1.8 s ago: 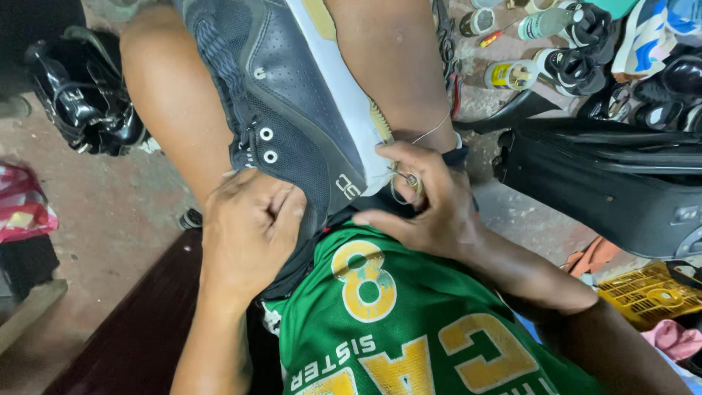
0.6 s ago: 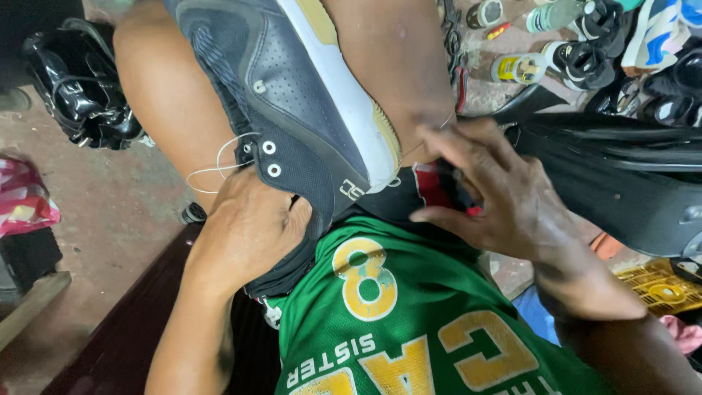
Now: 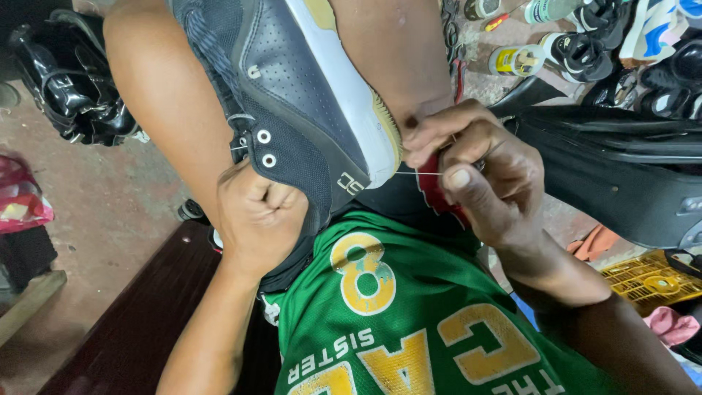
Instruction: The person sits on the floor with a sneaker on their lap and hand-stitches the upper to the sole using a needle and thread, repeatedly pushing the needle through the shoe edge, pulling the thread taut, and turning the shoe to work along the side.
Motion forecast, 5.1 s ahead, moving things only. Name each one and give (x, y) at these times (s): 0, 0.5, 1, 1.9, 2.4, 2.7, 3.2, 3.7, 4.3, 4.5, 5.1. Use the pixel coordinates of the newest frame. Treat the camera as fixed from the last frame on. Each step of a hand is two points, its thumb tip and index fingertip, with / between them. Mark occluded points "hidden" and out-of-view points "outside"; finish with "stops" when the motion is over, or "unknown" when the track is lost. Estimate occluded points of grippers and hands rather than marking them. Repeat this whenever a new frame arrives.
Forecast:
dark navy sneaker with white sole: (290, 93) (299, 95) (272, 66) (266, 74) (286, 84) (284, 85) (284, 84) (287, 87) (283, 79) (277, 80) (278, 84)
stitching awl with yellowish handle: (461, 154) (423, 164) (380, 116) (435, 110) (467, 107) (394, 161) (380, 170) (381, 166) (367, 148) (361, 148) hidden
thin white thread: (417, 172) (428, 108) (240, 105) (240, 214) (414, 122) (419, 105) stops
left hand: (295, 179)/(273, 192) (323, 188)/(330, 176) (311, 169)/(314, 164) (190, 121)/(170, 86) (269, 190)/(248, 157) (335, 181)/(328, 167) (332, 179)/(329, 162) (339, 176)/(330, 162) (334, 158)/(331, 156) (329, 156)/(322, 161) (333, 158)/(301, 198)
right hand: (452, 171)/(448, 179) (388, 156)/(408, 169) (344, 100)/(375, 126) (301, 212)/(321, 153) (472, 120)/(438, 111) (421, 185)/(401, 158) (411, 186)/(387, 163) (416, 185)/(391, 163) (395, 176)/(377, 152) (384, 176)/(377, 160) (377, 164)/(379, 157)

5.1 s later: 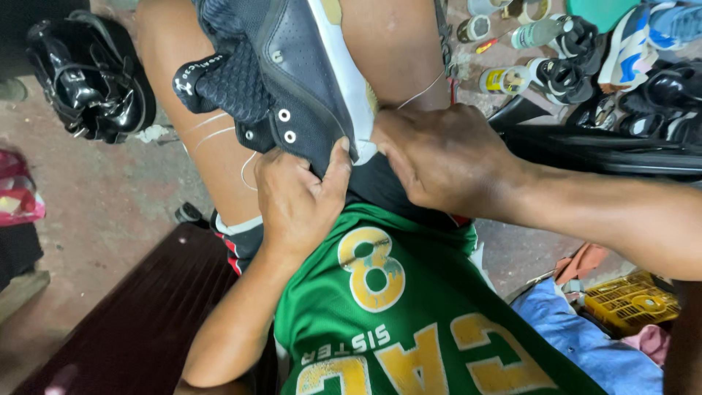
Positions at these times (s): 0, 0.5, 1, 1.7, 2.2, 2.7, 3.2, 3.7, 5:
dark navy sneaker with white sole: (301, 75) (290, 63) (344, 70) (297, 67) (298, 76) (304, 67) (304, 66) (315, 58) (311, 63)
stitching awl with yellowish handle: hidden hidden (470, 120) (390, 141) (410, 136) (431, 130) (452, 124) hidden hidden
thin white thread: (421, 92) (378, 136) (339, 176) (202, 147) (206, 147) (207, 149) (414, 138) (412, 155) (400, 194)
left hand: (345, 145)/(314, 181) (310, 156)/(302, 152) (328, 203)/(316, 191) (320, 153)/(318, 153) (319, 166)/(315, 168) (336, 162)/(322, 176) (293, 175)/(283, 166) (394, 159)/(390, 151) (431, 199)/(364, 87)
right hand: (386, 150)/(388, 144) (395, 147)/(386, 140) (438, 123)/(449, 121) (417, 156)/(405, 145) (427, 160)/(405, 143) (408, 148)/(419, 119) (443, 124)/(492, 112) (424, 179)/(456, 152) (569, 79)/(563, 67)

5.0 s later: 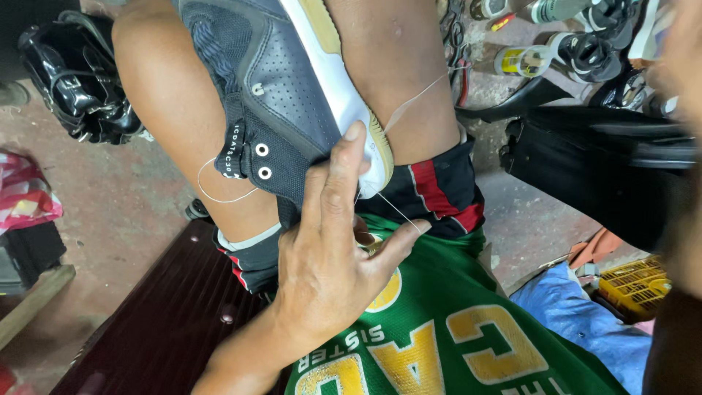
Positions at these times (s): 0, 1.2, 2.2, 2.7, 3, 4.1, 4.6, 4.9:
dark navy sneaker with white sole: (287, 97) (294, 101) (292, 101) (297, 110) (298, 112) (275, 93) (285, 109) (286, 135)
stitching awl with yellowish handle: hidden (407, 203) (390, 187) (430, 190) (459, 191) (364, 141) (449, 147) (434, 184)
thin white thread: (397, 208) (334, 219) (244, 213) (223, 180) (404, 183) (210, 172) (402, 148) (425, 182)
left hand: (423, 231)/(346, 124) (297, 199)/(297, 195) (257, 217)/(261, 204) (300, 192)/(296, 197) (297, 201)/(301, 200) (305, 186)/(298, 196) (330, 214)/(321, 188) (331, 262)/(325, 247)
right hand: (586, 79)/(580, 64) (420, 198)/(422, 190) (359, 207)/(373, 147) (387, 211)/(402, 129) (418, 190)/(432, 191) (329, 125)/(356, 145) (462, 123)/(438, 132) (463, 181)/(406, 132)

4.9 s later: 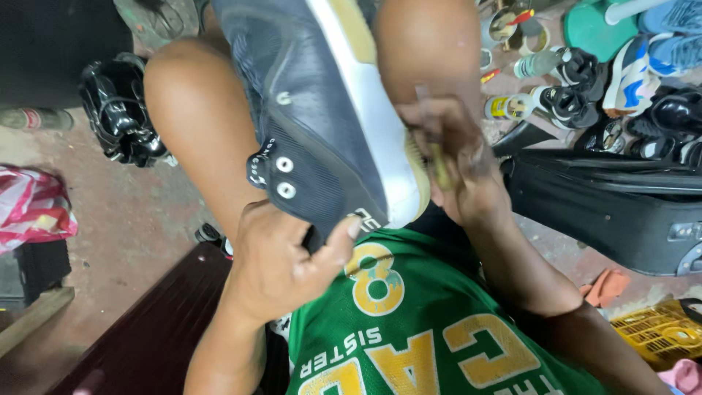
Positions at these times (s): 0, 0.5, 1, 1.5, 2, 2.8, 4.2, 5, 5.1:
dark navy sneaker with white sole: (320, 115) (427, 97) (409, 69) (362, 72) (347, 75) (415, 70) (282, 21) outside outside
thin white thread: (422, 156) (466, 208) (566, 70) (562, 85) (554, 84) (599, 61) (455, 64) (428, 97) (413, 79)
left hand: (350, 226)/(346, 211) (362, 306)/(347, 272) (419, 188)/(407, 165) (419, 199)/(411, 173) (414, 220)/(408, 191) (494, 188)/(525, 150) (316, 82)/(313, 78) (255, 39)/(266, 19) (276, 45)/(284, 34)
right hand: (461, 153)/(414, 124) (414, 153)/(382, 127) (418, 150)/(388, 128) (423, 171)/(392, 152) (434, 154)/(398, 123) (472, 119)/(411, 86) (362, 62)/(336, 63) (579, 12)/(550, 27) outside

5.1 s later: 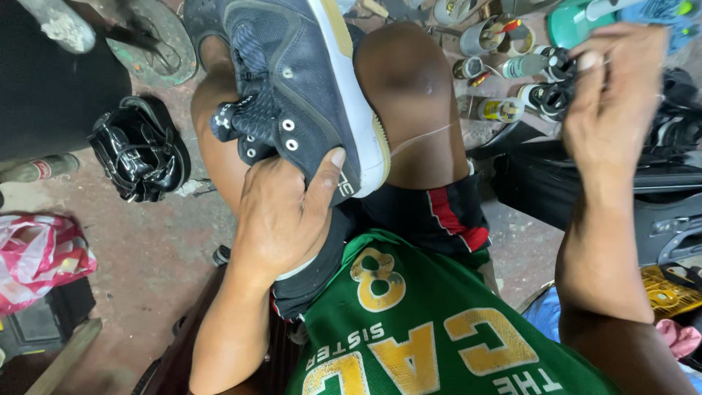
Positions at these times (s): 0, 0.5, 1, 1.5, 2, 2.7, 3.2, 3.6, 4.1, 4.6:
dark navy sneaker with white sole: (307, 90) (337, 83) (326, 97) (328, 98) (322, 98) (309, 97) (323, 105) (316, 105) (303, 98) (303, 104)
stitching awl with yellowish handle: hidden (421, 147) (408, 172) (406, 169) hidden hidden (436, 142) (434, 142) (393, 155) hidden
thin white thread: (428, 135) (444, 134) (444, 134) (444, 134) (444, 134) (381, 165) (338, 187) (318, 202) hidden hidden
left hand: (336, 160)/(337, 144) (370, 151)/(365, 147) (364, 155)/(361, 153) (366, 153)/(358, 153) (372, 148)/(370, 158) (330, 169)/(330, 160) (309, 220)/(276, 182) (272, 225)/(281, 240) (330, 176)/(328, 185) (332, 182)/(329, 185)
right hand: (597, 70)/(578, 71) (434, 159)/(419, 146) (422, 176)/(404, 158) (422, 174)/(402, 155) (412, 166)/(398, 146) (397, 166)/(387, 153) (413, 141)/(418, 136) (410, 145)/(413, 141) (410, 162)/(401, 157) (423, 162)/(408, 154)

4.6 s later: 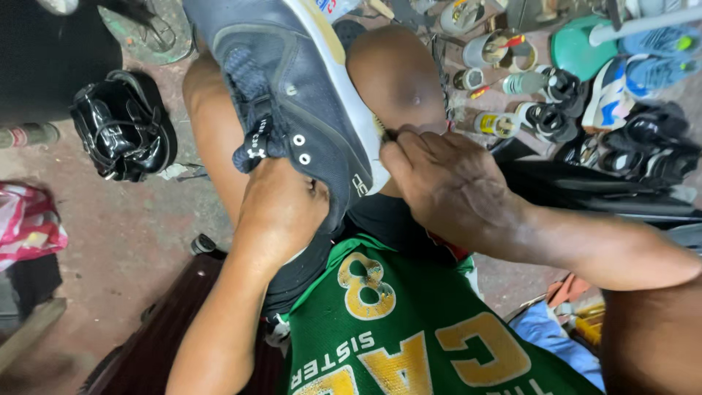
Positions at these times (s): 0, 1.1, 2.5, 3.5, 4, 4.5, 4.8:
dark navy sneaker with white sole: (298, 99) (313, 86) (307, 101) (313, 104) (313, 100) (317, 114) (314, 115)
stitching awl with yellowish handle: hidden (457, 159) (467, 176) (429, 190) (461, 181) (408, 189) (404, 188)
thin white thread: hidden (407, 150) (413, 190) (394, 204) (427, 170) (281, 195) (230, 208)
left hand: (321, 182)/(318, 184) (402, 195)/(396, 169) (385, 210)/(394, 136) (418, 221)/(366, 109) (283, 197)/(287, 186) (249, 219)/(233, 245) (148, 216)/(149, 248)
right hand: (415, 171)/(401, 161) (427, 169)/(469, 161) (432, 198)/(440, 194) (451, 172)/(442, 157) (430, 212)/(428, 157) (359, 212)/(383, 159) (358, 211)/(384, 157)

